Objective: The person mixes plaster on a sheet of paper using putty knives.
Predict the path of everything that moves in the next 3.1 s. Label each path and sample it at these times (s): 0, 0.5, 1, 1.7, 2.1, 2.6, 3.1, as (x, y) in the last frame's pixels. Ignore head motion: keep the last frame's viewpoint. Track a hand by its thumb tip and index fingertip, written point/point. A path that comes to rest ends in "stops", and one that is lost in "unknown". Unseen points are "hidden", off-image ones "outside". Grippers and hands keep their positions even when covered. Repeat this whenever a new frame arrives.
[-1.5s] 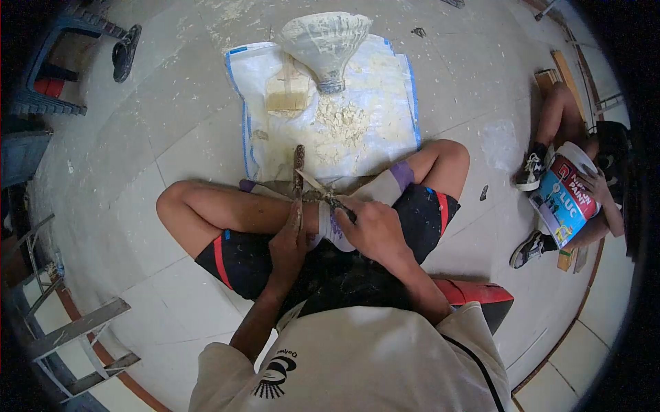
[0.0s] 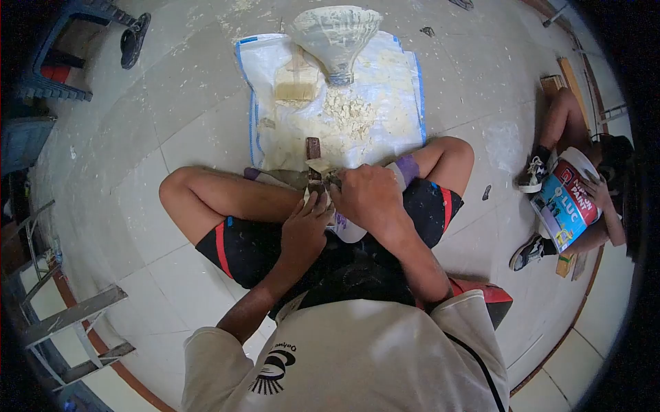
putty knife with brown wooden handle: (313, 173) (314, 172) (315, 171) (317, 167) (324, 154) (322, 155) (315, 159)
plaster-coated scraper with black handle: (330, 174) (331, 166) (329, 155) (341, 142) (355, 159) (339, 133) (344, 144)
left hand: (319, 227)/(330, 206) (320, 227)/(331, 205) (320, 225)/(332, 204) (321, 223)/(333, 207) (348, 212)/(346, 211) (364, 196)/(363, 192) (358, 201)/(349, 183)
right hand: (336, 185)/(352, 186) (334, 174)/(352, 173) (337, 165)/(352, 166) (352, 151)/(362, 148) (368, 170)/(377, 163) (344, 140)/(363, 140) (356, 149)/(360, 143)

